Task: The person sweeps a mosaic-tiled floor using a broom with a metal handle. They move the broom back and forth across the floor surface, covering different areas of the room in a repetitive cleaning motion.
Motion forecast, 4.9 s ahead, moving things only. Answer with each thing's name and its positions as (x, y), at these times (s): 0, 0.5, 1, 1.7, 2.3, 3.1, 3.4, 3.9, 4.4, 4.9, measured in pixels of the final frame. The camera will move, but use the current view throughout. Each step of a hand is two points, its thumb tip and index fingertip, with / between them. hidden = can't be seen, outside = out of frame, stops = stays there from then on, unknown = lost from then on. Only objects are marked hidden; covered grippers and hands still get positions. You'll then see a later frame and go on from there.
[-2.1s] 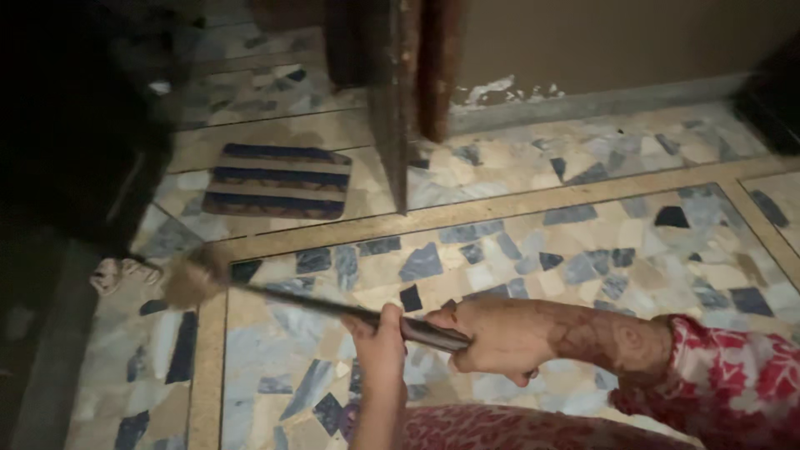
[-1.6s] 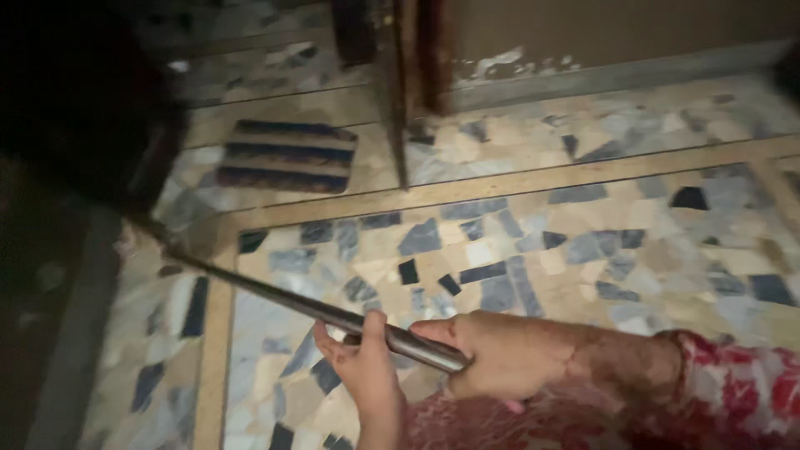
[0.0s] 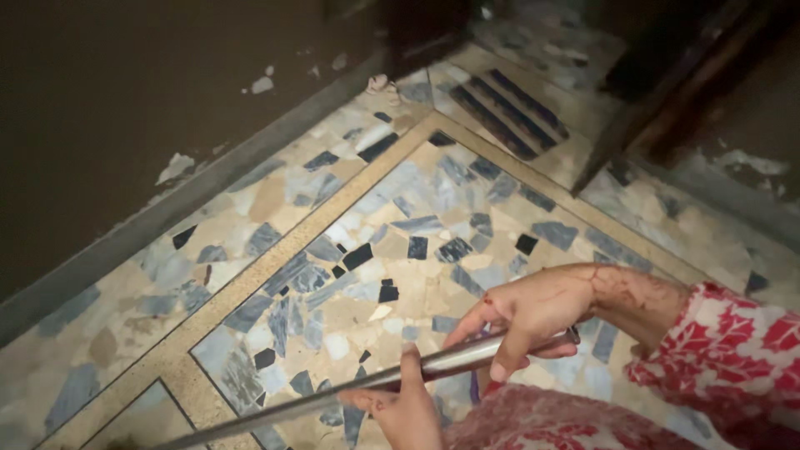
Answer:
broom with metal handle: (306, 404) (303, 352) (275, 419) (573, 383) outside outside outside outside outside outside
left hand: (405, 345)/(342, 395) (389, 360)/(337, 360) (378, 399)/(307, 403) (614, 425)/(572, 404) outside outside outside outside outside outside
right hand: (503, 379)/(444, 360) outside/(401, 396) outside/(414, 433) outside outside outside outside outside outside outside

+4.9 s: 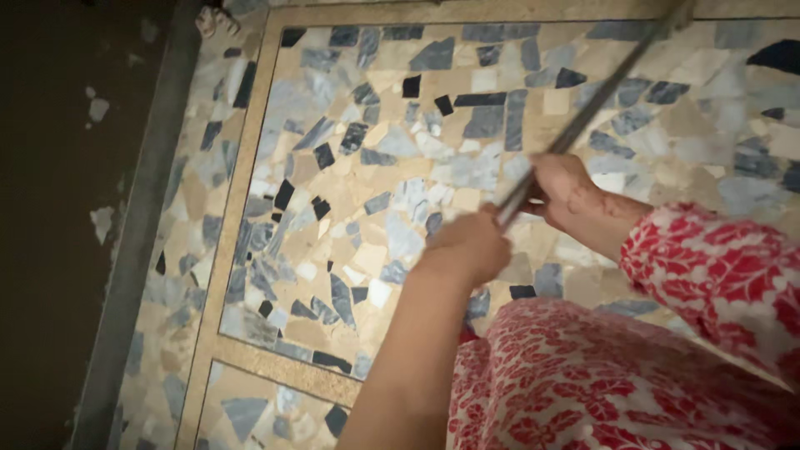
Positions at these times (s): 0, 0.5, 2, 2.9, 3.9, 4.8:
broom with metal handle: (585, 117) (582, 173) (300, 194) (429, 172) (632, 44) outside
left hand: (494, 239)/(487, 224) (520, 297)/(513, 267) (250, 310)/(246, 274) (333, 265)/(342, 244) (462, 89)/(496, 52) (447, 6)/outside
right hand: (531, 157)/(529, 169) (527, 218)/(533, 220) (321, 216)/(323, 220) (425, 196)/(429, 199) (581, 85)/(580, 88) (562, 49)/(561, 55)

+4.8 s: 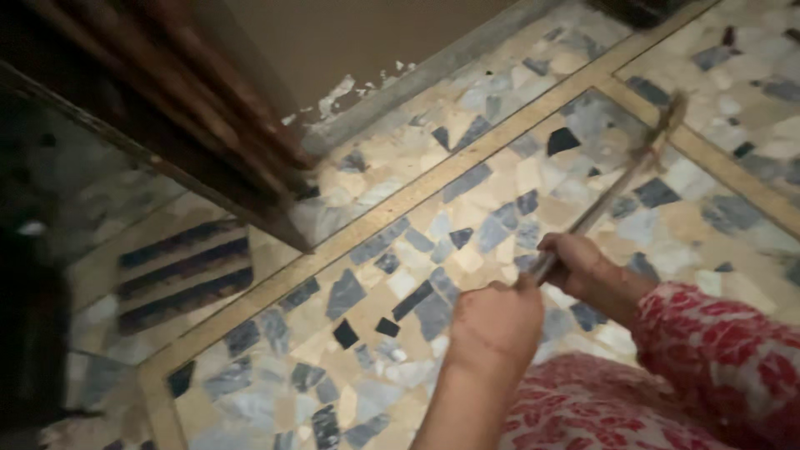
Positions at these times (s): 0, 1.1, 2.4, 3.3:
broom with metal handle: (598, 210) (569, 124) (518, 147) (558, 229)
left hand: (520, 302)/(515, 279) (619, 205)/(596, 216) (669, 188)/(644, 220) (703, 301)/(701, 321)
right hand: (542, 240)/(547, 243) (545, 174)/(548, 176) (510, 189)/(520, 191) (537, 267)/(543, 264)

